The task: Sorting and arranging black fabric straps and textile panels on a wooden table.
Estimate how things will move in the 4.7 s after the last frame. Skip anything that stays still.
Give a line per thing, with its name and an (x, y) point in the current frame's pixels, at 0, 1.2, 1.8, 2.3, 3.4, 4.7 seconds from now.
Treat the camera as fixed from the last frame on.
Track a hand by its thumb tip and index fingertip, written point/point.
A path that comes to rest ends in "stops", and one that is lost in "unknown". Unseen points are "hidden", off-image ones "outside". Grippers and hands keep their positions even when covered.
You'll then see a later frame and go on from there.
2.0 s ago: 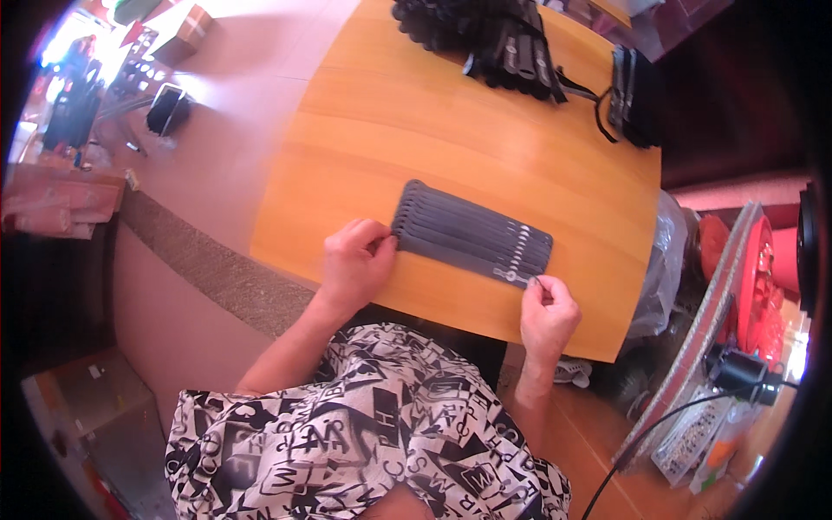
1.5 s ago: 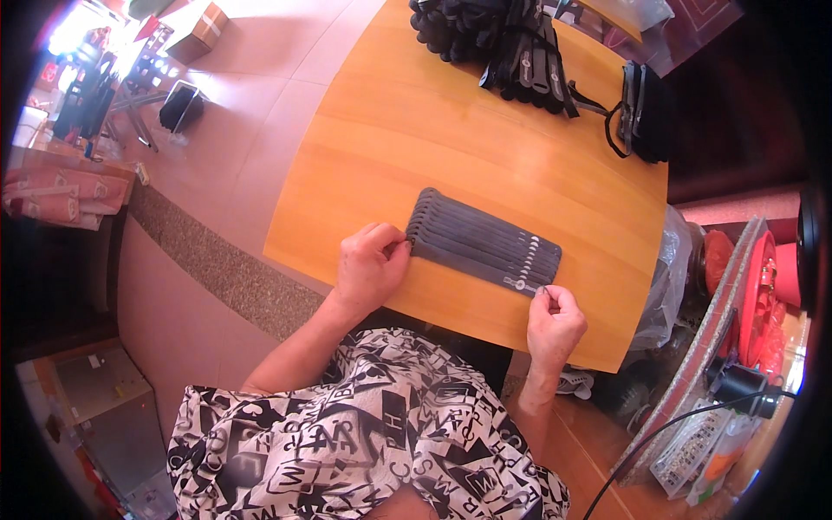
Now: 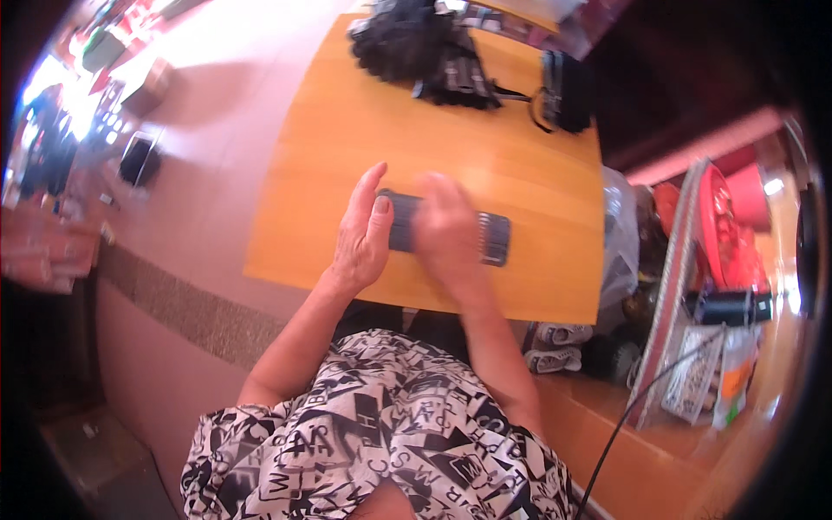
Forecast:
stack of black strap panels: (567, 91) (567, 91) (567, 91) (567, 91) (557, 111) (556, 124)
thin black tie strip: (530, 103) (530, 103) (530, 103) (530, 103) (531, 134) (524, 65)
left hand: (386, 200)/(382, 172) (420, 219)/(407, 192) (418, 223)/(409, 200) (549, 171)/(554, 143) (525, 118)/(527, 105) (525, 71)/(522, 87)
right hand: (425, 210)/(428, 185) (621, 454)/(610, 443) outside (666, 264)/(662, 259) (536, 106)/(577, 81) (540, 128)/(571, 95)

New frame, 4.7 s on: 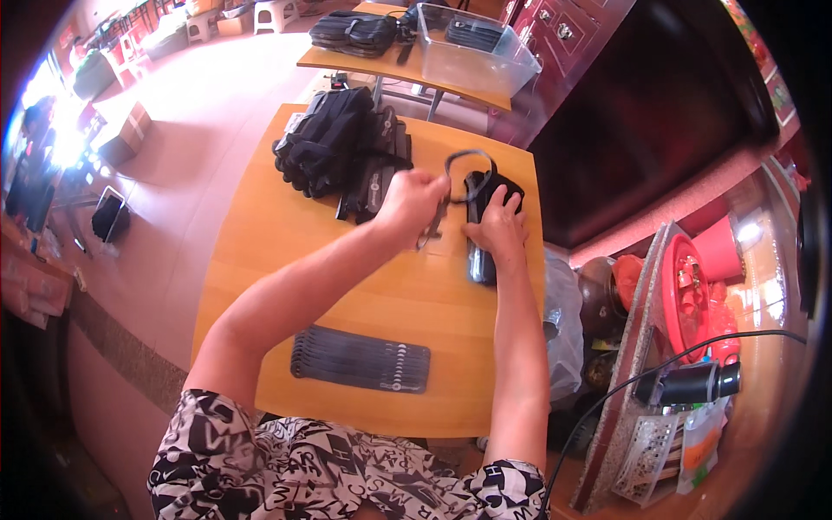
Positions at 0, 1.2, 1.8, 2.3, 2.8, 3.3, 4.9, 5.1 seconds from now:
stack of black strap panels: (491, 227) (471, 284) (484, 286) (473, 284) (474, 288) (475, 286) (482, 278) (480, 280)
thin black tie strip: (449, 175) (485, 208) stops
left hand: (448, 184)/(444, 203) (434, 261)/(429, 242) (447, 253)/(441, 228) (449, 266)/(442, 229) (452, 287)/(432, 229) (457, 340)/(453, 311) (468, 322)/(465, 316) (472, 309)/(465, 282)
right hand: (473, 233)/(510, 191) (459, 302)/(502, 247) (490, 303)/(526, 253) (466, 303)/(499, 246) (465, 305)/(501, 245) (491, 288)/(524, 260) (500, 307)/(515, 317) (515, 299)/(523, 302)

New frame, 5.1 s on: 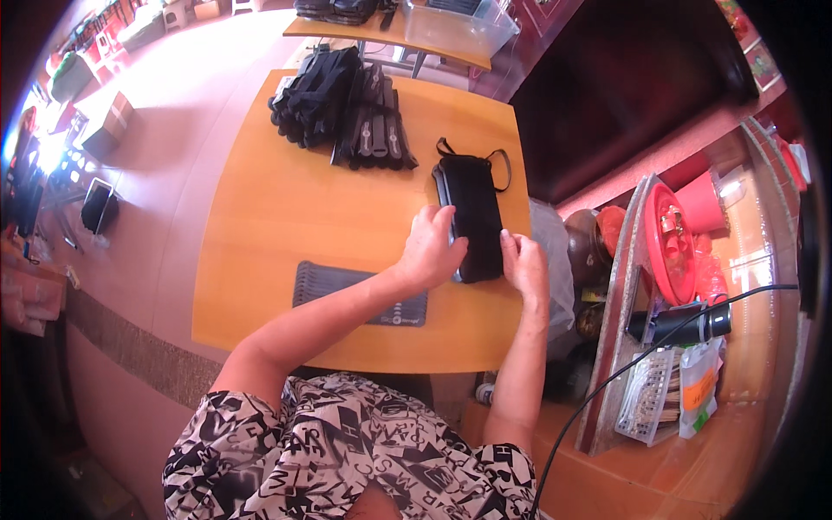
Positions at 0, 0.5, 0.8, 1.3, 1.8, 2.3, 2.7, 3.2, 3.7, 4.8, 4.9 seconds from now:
sheet of overlapping gray straps: (359, 292) (359, 292) (359, 292) (359, 292) (359, 292) (361, 296) (361, 293) (312, 313) (326, 265) (488, 213) (484, 211)
thin black tie strip: (481, 155) (476, 160) (519, 121) (490, 132) stops
left hand: (464, 243)/(455, 218) (494, 269)/(495, 231) (495, 269)/(492, 231) (446, 229)/(443, 189) (350, 309)/(342, 265) (318, 277)/(317, 244) (284, 277)/(281, 258) (251, 266)/(261, 250) (280, 299)/(283, 257) (376, 318)/(376, 277) (376, 317)/(375, 279)
right hand: (504, 234)/(512, 240) (496, 183)/(485, 167) (511, 136)/(515, 137) (504, 150)/(513, 139) (371, 300)/(382, 262) (412, 278)/(427, 275) (414, 278)/(425, 282) (346, 286)/(360, 292) (444, 251)/(440, 261) (465, 235)/(520, 203) (459, 237)/(515, 203)

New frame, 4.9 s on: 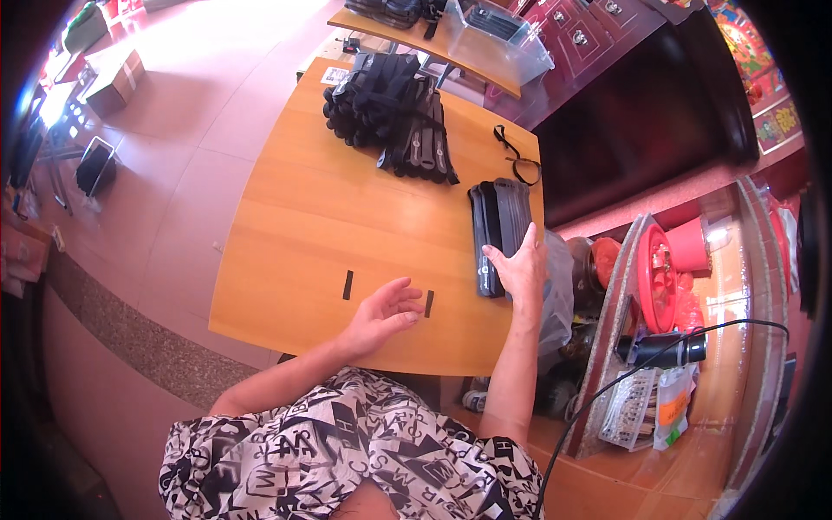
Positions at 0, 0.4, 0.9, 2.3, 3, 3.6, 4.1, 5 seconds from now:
tied bundle of gray straps: (420, 135) (420, 135) (420, 135) (420, 135) (435, 140) (440, 128) (435, 128) (456, 150)
tied bundle of black straps: (372, 97) (372, 97) (372, 97) (372, 97) (385, 105) (396, 106) (385, 106) (373, 108)
right hand: (488, 251)/(538, 227) (485, 249)/(534, 228) (479, 253)/(525, 229) (441, 183)/(456, 163) (439, 172)/(456, 167) (412, 172)/(454, 138) (419, 172)/(460, 134) (470, 171)/(466, 160)

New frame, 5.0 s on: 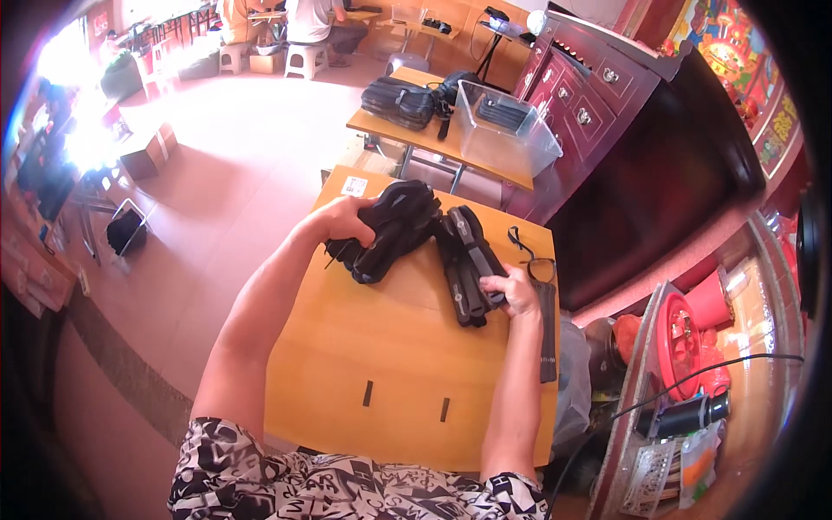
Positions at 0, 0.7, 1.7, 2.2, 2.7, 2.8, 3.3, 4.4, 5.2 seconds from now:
tied bundle of gray straps: (469, 263) (524, 330) (374, 378) (381, 398) (386, 389) (379, 391) (383, 385) (397, 388) (369, 384)
tied bundle of black straps: (387, 230) (401, 240) (466, 249) stops
left hand: (367, 243)/(384, 212) (388, 242)/(381, 208) (372, 410)/(377, 364) (362, 419)/(380, 388) (358, 400)/(360, 383) (360, 401)/(368, 388) (372, 380)/(369, 371) (381, 394)/(389, 380) (350, 393)/(346, 385)
right hand: (484, 282)/(481, 269) (551, 384)/(543, 345) (379, 437)/(401, 397) (421, 443)/(398, 399) (414, 425)/(402, 391) (409, 425)/(396, 390) (410, 400)/(418, 385) (426, 386)/(430, 374) (404, 399)/(394, 373)

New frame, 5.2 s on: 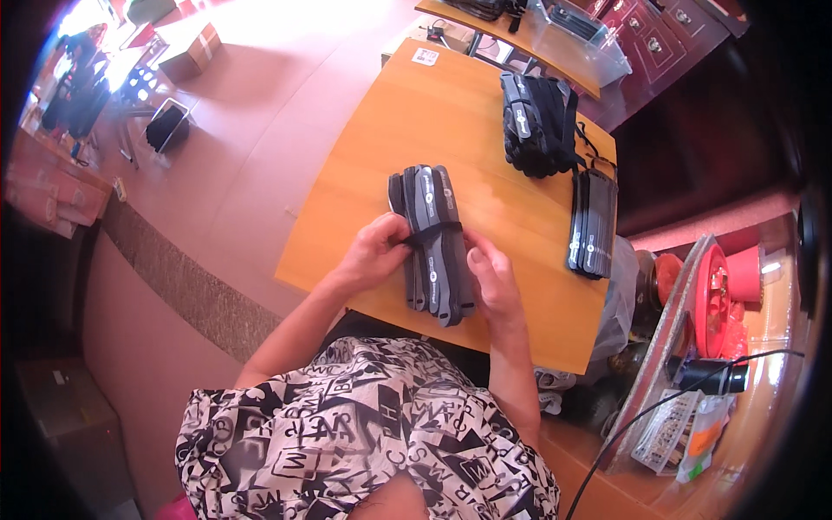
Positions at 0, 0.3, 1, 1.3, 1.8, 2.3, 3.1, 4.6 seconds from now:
tied bundle of gray straps: (432, 237) (429, 237) (433, 237) (431, 237) (435, 240) (442, 240) (460, 237) (437, 194)
left hand: (407, 251)/(404, 240) (405, 238)/(408, 233) (434, 237)/(432, 229) (427, 232)/(431, 221) (435, 246)/(433, 231) (446, 243)/(452, 233) (455, 234)/(464, 230) (419, 200)/(415, 177)
right hand: (469, 255)/(457, 232) (461, 277)/(461, 234) (459, 275)/(467, 237) (458, 274)/(467, 237) (468, 276)/(473, 236) (471, 248)/(467, 222) (483, 236)/(481, 228) (467, 212)/(480, 188)

